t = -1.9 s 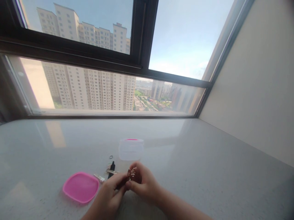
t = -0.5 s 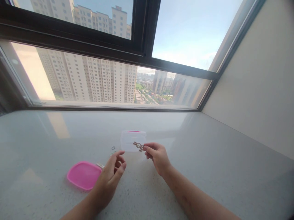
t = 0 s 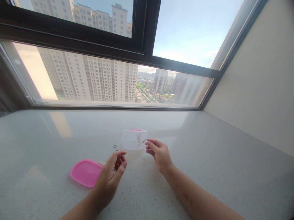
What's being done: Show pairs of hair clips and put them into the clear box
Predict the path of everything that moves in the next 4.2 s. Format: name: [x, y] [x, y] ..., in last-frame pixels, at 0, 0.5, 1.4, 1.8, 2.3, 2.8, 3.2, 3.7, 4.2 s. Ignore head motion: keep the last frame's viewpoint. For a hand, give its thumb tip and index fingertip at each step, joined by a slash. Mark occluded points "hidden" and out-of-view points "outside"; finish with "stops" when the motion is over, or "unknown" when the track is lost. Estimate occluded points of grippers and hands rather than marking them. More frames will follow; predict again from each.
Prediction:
gold metal claw hair clip: [140, 139] [136, 146] stops
beige alligator hair clip: [102, 164] [102, 164] [120, 167] [128, 169] [134, 163] stops
beige alligator hair clip: [118, 161] [118, 161] [118, 161] [118, 161] [118, 161] [120, 161] [122, 162] [125, 164] [124, 162]
left hand: [125, 160]/[126, 155] [109, 152]/[109, 156] [111, 159]/[111, 160] [124, 171]/[130, 169] [119, 162]/[121, 157] [120, 161]/[121, 163] [121, 165]/[129, 163] [126, 168]/[130, 161] [130, 165]/[126, 169]
right hand: [148, 142]/[147, 141] [145, 145]/[144, 141] [138, 157]/[136, 156] [132, 164]/[127, 173] [133, 161]/[133, 165] [133, 161]/[134, 163] [133, 162]/[134, 163] [133, 171]/[133, 167] [133, 176]/[133, 168]

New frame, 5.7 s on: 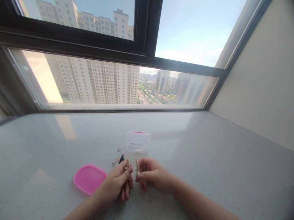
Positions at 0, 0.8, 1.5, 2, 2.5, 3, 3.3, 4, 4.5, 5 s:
beige alligator hair clip: [137, 169] [137, 166] [142, 164] [139, 166] stops
left hand: [137, 165]/[133, 174] [138, 172]/[138, 167] [137, 172]/[137, 164] [138, 173]/[136, 168] [138, 172]/[134, 156] [136, 170]/[133, 157] [137, 170]/[133, 157] [136, 171]/[133, 156] [136, 172]/[134, 155] [136, 169]/[133, 155]
right hand: [137, 178]/[138, 171] [138, 177]/[135, 155] [139, 172]/[139, 168] [138, 174]/[137, 159] [137, 177]/[134, 157] [136, 180]/[133, 157] [136, 181]/[133, 157] [136, 176]/[134, 153] stops

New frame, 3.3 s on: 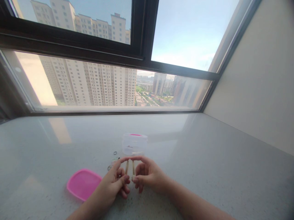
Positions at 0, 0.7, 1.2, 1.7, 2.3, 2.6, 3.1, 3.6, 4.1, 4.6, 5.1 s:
beige alligator hair clip: [134, 169] [134, 168] [134, 168] [134, 168] [136, 164] [136, 164] [134, 168] [135, 166] [134, 166] [136, 162] [137, 162]
left hand: [133, 173]/[129, 160] [132, 174]/[129, 159] [132, 175]/[130, 158] [132, 172]/[129, 158] [131, 171]/[128, 158] [129, 170]/[127, 157] [132, 177]/[130, 157] [132, 175]/[130, 156] [132, 175]/[126, 152] [133, 174]/[130, 182] [130, 170]/[126, 178]
right hand: [132, 184]/[130, 160] [132, 179]/[130, 156] [132, 179]/[130, 156] [132, 179]/[130, 155] [134, 174]/[132, 154] [133, 174]/[133, 155] [131, 183]/[130, 159] [132, 179]/[132, 156] [132, 179]/[134, 150] [134, 172]/[136, 178] [134, 172]/[137, 175]

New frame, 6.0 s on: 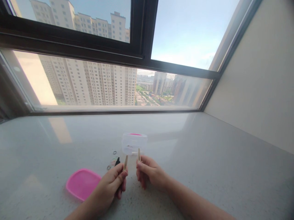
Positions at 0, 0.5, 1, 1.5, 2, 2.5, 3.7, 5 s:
beige alligator hair clip: [139, 156] [137, 158] [135, 164] [133, 168] [139, 162] [138, 165] [136, 162] [136, 166]
beige alligator hair clip: [125, 163] [126, 161] [129, 165] [132, 178] [125, 163] stops
left hand: [131, 169]/[127, 179] [128, 165]/[126, 176] [131, 172]/[130, 179] [138, 186]/[137, 194] [130, 169]/[128, 177] [131, 170]/[129, 177] [130, 169]/[127, 177] [129, 168]/[126, 179]
right hand: [137, 162]/[136, 167] [137, 164]/[137, 172] [135, 172]/[135, 178] [133, 179]/[133, 182] [135, 170]/[134, 171] [134, 172]/[134, 174] [134, 170]/[134, 176] [133, 175]/[134, 176]

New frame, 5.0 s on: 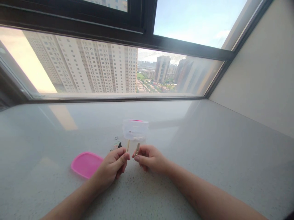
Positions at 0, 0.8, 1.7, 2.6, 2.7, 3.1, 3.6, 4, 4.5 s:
beige alligator hair clip: [137, 150] [136, 155] [134, 150] [139, 147] [140, 145] [141, 145] [138, 147] [138, 146] [142, 141]
beige alligator hair clip: [128, 147] [129, 148] [128, 147] [113, 142] [111, 140] [111, 141] [113, 142] [115, 140] [114, 139]
left hand: [130, 152]/[127, 162] [132, 154]/[127, 163] [132, 154]/[127, 162] [116, 150]/[119, 154] [115, 147]/[117, 152] [113, 148]/[117, 154] [111, 144]/[114, 157] [115, 145]/[116, 157] [118, 147]/[119, 154]
right hand: [134, 158]/[135, 159] [131, 162]/[136, 163] [133, 161]/[138, 163] [137, 157]/[143, 161] [138, 156]/[143, 161] [139, 154]/[142, 158] [138, 153]/[141, 162] [138, 152]/[141, 160] [142, 148]/[140, 153]

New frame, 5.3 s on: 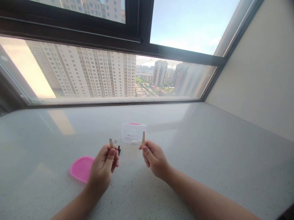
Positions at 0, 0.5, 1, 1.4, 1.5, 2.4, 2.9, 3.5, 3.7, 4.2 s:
beige alligator hair clip: [143, 139] [144, 140] [142, 141] [141, 142] [142, 142] [140, 142] [137, 143] [136, 144] stops
beige alligator hair clip: [112, 144] [112, 147] [114, 144] [118, 143] [118, 144] [121, 145] [119, 147] [117, 148] [118, 148] [118, 143]
left hand: [116, 149]/[117, 153] [116, 148]/[117, 150] [118, 150]/[119, 155] [117, 152]/[119, 159] [117, 152]/[119, 160] [118, 154]/[119, 162] [118, 153]/[121, 155] [118, 152]/[120, 152] [118, 152]/[120, 152] [117, 152]/[119, 156]
right hand: [143, 145]/[140, 151] [144, 146]/[140, 150] [142, 148]/[140, 154] [141, 148]/[139, 154] [141, 148]/[138, 153] [139, 148]/[137, 152] [140, 148]/[139, 156] [138, 152]/[138, 158] stops

